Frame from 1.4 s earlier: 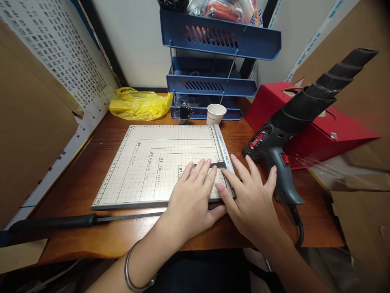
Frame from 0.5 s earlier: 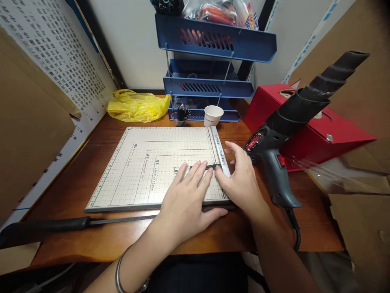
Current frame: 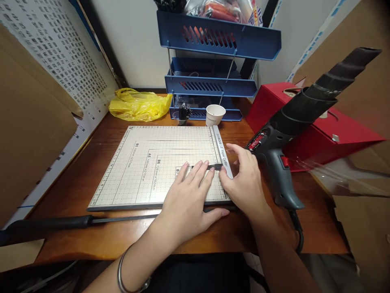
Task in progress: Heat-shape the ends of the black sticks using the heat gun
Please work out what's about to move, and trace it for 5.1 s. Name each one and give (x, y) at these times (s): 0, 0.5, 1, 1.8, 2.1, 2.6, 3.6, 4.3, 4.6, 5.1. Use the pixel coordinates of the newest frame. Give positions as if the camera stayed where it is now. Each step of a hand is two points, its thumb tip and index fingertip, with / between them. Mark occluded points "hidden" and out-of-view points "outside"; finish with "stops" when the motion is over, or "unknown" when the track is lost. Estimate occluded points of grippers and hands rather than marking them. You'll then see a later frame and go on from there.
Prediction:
right hand: (226, 167)/(226, 145) (218, 166)/(223, 145) (219, 167)/(226, 142) (222, 166)/(226, 143) (222, 167)/(225, 145) (225, 163)/(223, 154) (222, 164)/(218, 167) (221, 163)/(223, 168) (223, 163)/(224, 167) (223, 169)/(225, 174)

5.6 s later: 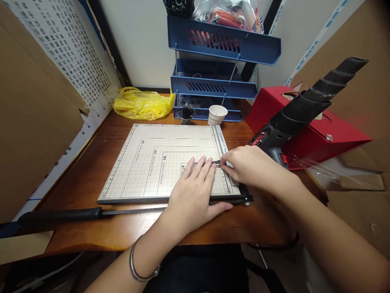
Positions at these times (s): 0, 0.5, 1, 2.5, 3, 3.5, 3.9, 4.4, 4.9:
left hand: (234, 205)/(215, 164) (234, 203)/(216, 164) (236, 201)/(216, 164) (217, 186)/(213, 162) (216, 185)/(213, 162) (217, 184)/(216, 161) (216, 185)/(215, 162) (225, 187)/(215, 163) (229, 188)/(217, 164)
right hand: (224, 162)/(227, 168) (222, 164)/(216, 163) (222, 164)/(216, 163) (213, 179)/(214, 161) (213, 179)/(213, 162) (213, 179)/(212, 162) (213, 179)/(212, 163) (227, 158)/(224, 145) (227, 153)/(222, 139)

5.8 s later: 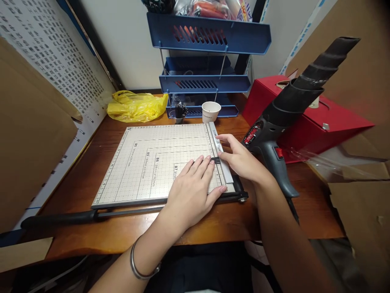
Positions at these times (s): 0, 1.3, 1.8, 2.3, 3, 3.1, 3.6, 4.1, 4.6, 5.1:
left hand: (226, 187)/(213, 162) (232, 196)/(214, 163) (229, 194)/(216, 163) (231, 196)/(215, 162) stops

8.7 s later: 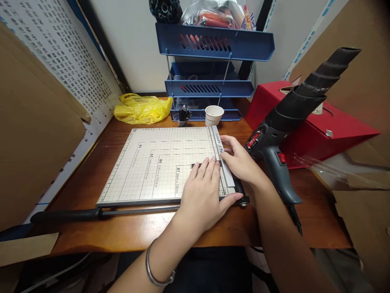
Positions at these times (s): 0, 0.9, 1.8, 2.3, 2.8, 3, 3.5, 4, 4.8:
left hand: (243, 194)/(218, 162) (244, 195)/(220, 161) (232, 180)/(215, 158) (234, 182)/(218, 158) (236, 182)/(219, 159) (234, 186)/(218, 161) (234, 190)/(219, 167) (233, 189)/(220, 166) (226, 189)/(214, 166)

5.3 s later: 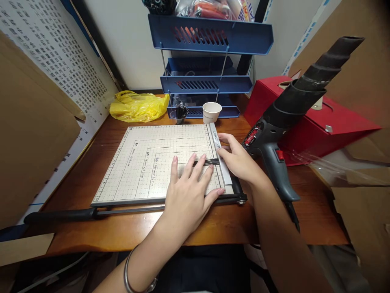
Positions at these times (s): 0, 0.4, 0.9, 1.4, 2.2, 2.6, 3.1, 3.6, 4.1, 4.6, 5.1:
single thin black stick: hidden hidden hidden hidden hidden hidden hidden (208, 166) (206, 152) (213, 157) (213, 161)
right hand: (217, 149)/(214, 136) (217, 149)/(214, 136) (217, 149)/(214, 136) (217, 149)/(214, 136) (216, 150)/(214, 136) (217, 150)/(214, 136) (217, 150)/(214, 136) (217, 151)/(214, 136) (210, 155)/(207, 146) (211, 158)/(211, 158) (210, 163)/(211, 164)

